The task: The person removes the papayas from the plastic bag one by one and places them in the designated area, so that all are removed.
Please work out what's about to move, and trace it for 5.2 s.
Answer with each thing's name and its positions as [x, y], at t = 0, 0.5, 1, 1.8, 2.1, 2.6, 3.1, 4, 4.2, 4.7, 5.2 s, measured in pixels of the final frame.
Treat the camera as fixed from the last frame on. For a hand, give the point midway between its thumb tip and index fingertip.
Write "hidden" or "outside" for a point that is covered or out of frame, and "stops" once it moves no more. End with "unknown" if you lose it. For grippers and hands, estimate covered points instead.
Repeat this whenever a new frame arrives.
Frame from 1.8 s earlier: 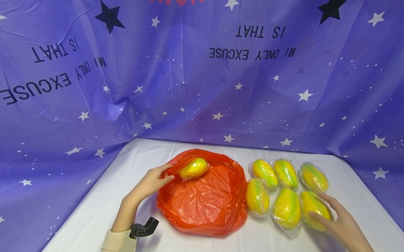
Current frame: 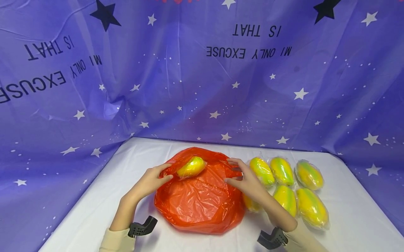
plastic-wrapped yellow papaya: [191, 167] [191, 167] [191, 167] [190, 167] [188, 168] [187, 171] [187, 175] [201, 177] [205, 175] [219, 174] [233, 176]
right hand: [224, 171] [205, 169] [197, 166] [186, 167] [186, 169] [186, 171] [187, 174] [201, 174] [204, 172] [219, 171] [234, 173]

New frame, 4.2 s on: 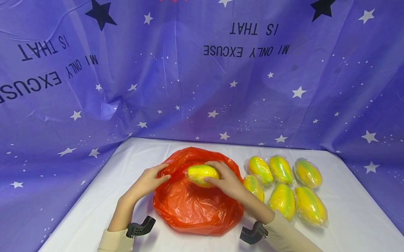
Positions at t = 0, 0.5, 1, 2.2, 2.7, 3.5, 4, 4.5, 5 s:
plastic-wrapped yellow papaya: [203, 175] [217, 173] [232, 175] [268, 174] [286, 174] [320, 184] [333, 192] [336, 198] [335, 201]
right hand: [203, 172] [217, 170] [233, 172] [272, 172] [290, 171] [329, 179] [342, 189] [343, 194] [342, 197]

